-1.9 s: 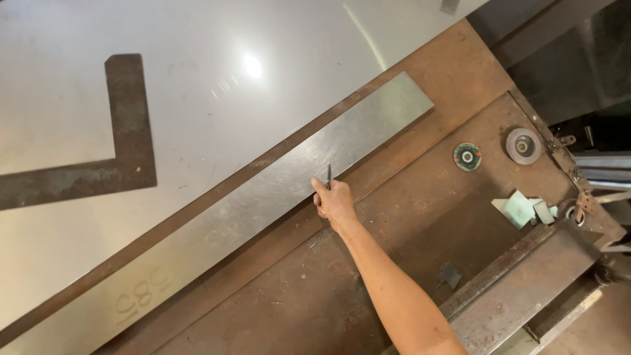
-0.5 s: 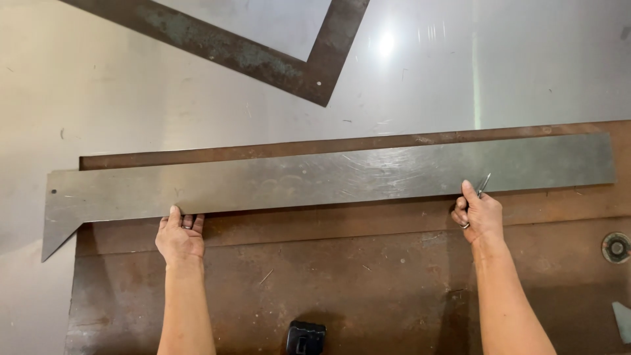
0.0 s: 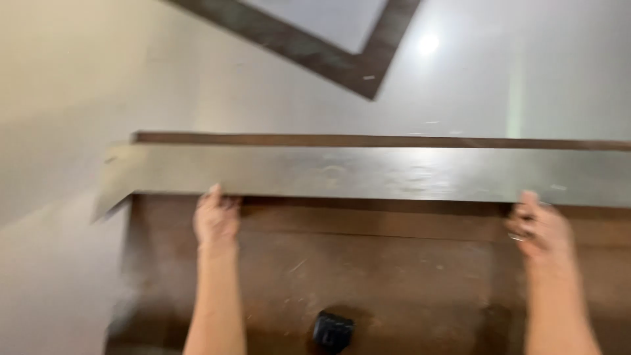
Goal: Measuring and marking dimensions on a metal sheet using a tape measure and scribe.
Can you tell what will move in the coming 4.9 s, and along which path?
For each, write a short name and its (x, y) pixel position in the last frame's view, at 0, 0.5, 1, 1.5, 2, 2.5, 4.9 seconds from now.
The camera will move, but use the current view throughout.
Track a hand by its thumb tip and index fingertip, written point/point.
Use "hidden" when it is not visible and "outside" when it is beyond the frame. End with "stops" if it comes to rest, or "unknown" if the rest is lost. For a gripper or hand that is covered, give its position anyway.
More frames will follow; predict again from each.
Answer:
long steel template strip with pointed tab: (380, 173) (366, 162) (370, 152) (366, 157) (368, 155) (353, 153) (301, 137)
thin metal scribe: (532, 212) (526, 213) (535, 202) (549, 186) (510, 159) (452, 160) hidden
left hand: (213, 187)/(215, 185) (212, 172)/(217, 174) (224, 188)/(188, 122) (218, 193)/(188, 126) (217, 191)/(186, 127) (219, 190)/(189, 127) (211, 168)/(183, 114)

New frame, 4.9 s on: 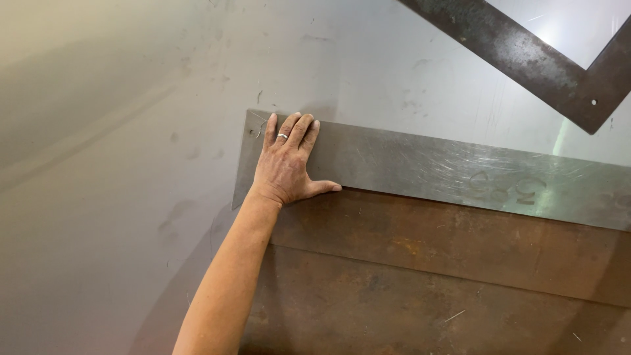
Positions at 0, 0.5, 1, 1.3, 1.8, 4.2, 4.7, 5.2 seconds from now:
long steel template strip with pointed tab: (483, 177) (480, 178) (487, 179) (503, 190) (520, 192) (510, 194) (516, 194) (498, 196)
left hand: (339, 190)/(313, 120) (338, 190)/(313, 121) (348, 192)/(327, 120) (329, 203)/(307, 132) (310, 195)/(296, 132) (343, 203)/(316, 130) (379, 166)/(309, 130) (382, 161)/(287, 134)

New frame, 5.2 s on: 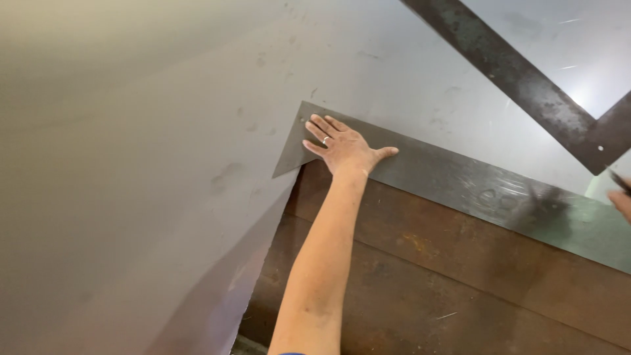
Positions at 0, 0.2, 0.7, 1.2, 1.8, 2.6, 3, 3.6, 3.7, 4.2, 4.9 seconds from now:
long steel template strip with pointed tab: (488, 194) (472, 191) (493, 191) (463, 182) (523, 198) (532, 197) (586, 211) (611, 243) (626, 231) outside outside
thin metal scribe: hidden (438, 114) (323, 99) (366, 114) (361, 103) (523, 166) (610, 187) (571, 178) (510, 152) (464, 152) outside
left hand: (395, 152)/(321, 117) (395, 152)/(321, 116) (396, 147)/(325, 113) (393, 151)/(319, 113) (394, 149)/(320, 112) (391, 150)/(319, 114) (395, 149)/(322, 112) (580, 220)/(498, 169) (557, 219)/(492, 170) (532, 205)/(484, 167) (580, 227)/(515, 176)

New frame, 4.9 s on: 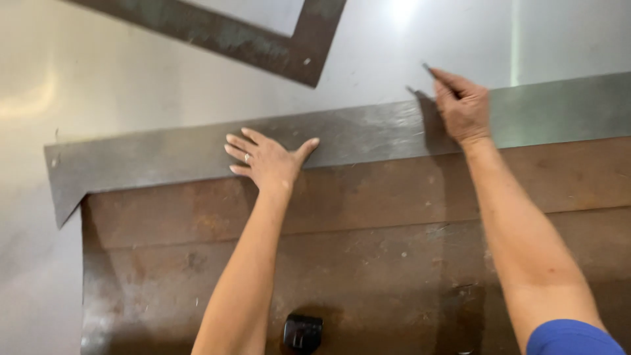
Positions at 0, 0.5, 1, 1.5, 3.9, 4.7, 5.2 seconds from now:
long steel template strip with pointed tab: (375, 133) (360, 133) (365, 138) (375, 133) (399, 137) stops
thin metal scribe: (439, 78) (364, 94) (331, 107) (554, 67) outside outside outside
black tape measure: (302, 333) hidden hidden hidden hidden outside outside
left hand: (325, 146)/(251, 128) (441, 184)/(432, 136) (439, 186)/(432, 135) (438, 193)/(433, 130) unknown
right hand: (435, 85)/(432, 75) (369, 101)/(355, 95) (343, 109)/(333, 108) (550, 79)/(542, 72) outside outside outside

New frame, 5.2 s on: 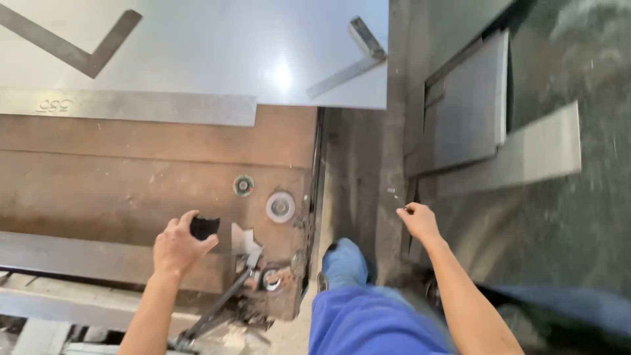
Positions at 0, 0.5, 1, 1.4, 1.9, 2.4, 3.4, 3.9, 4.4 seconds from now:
long steel template strip with pointed tab: (99, 106) (99, 106) (99, 106) (155, 106) (172, 115) (134, 103) (228, 108) (263, 119) (267, 114)
thin metal scribe: (403, 205) (378, 87) (361, 53) (353, 53) (300, 55) (249, 94) (394, 99) (396, 102) (398, 87)
black tape measure: (203, 228) (246, 161) (247, 147) (246, 154) stops
small silver try square: (363, 63) (363, 63) (359, 62) (351, 64) (312, 46) stops
left hand: (213, 234)/(193, 209) (253, 160)/(231, 152) (261, 137)/(233, 135) (242, 106)/(231, 125) (231, 115)/(230, 131) (233, 116)/(235, 129) (311, 125)/(315, 129) (313, 134)/(321, 141) (320, 124)/(327, 131)
right hand: (398, 208)/(404, 209) (372, 103)/(378, 90) (366, 68)/(356, 48) (356, 62)/(354, 52) (297, 63)/(299, 57) (250, 97)/(256, 95) (397, 104)/(402, 106) (396, 110)/(401, 113) (396, 93)/(396, 97)

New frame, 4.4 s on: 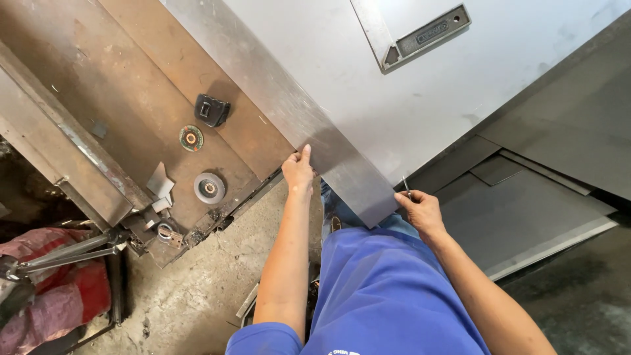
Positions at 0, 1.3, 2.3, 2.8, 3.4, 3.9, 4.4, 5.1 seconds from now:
long steel template strip with pointed tab: (266, 84) (217, 33) (220, 30) (230, 37) outside (220, 6) (215, 5) (203, 15)
left hand: (307, 145)/(310, 155) (238, 12)/(186, 29) (236, 9)/(194, 27) (238, 12)/(192, 26) (240, 7)/(190, 20) (238, 10)/(190, 24) (238, 10)/(188, 25) (232, 9)/(187, 30)
right hand: (397, 195)/(396, 196) (397, 192)/(398, 198) (391, 189)/(393, 197) stops

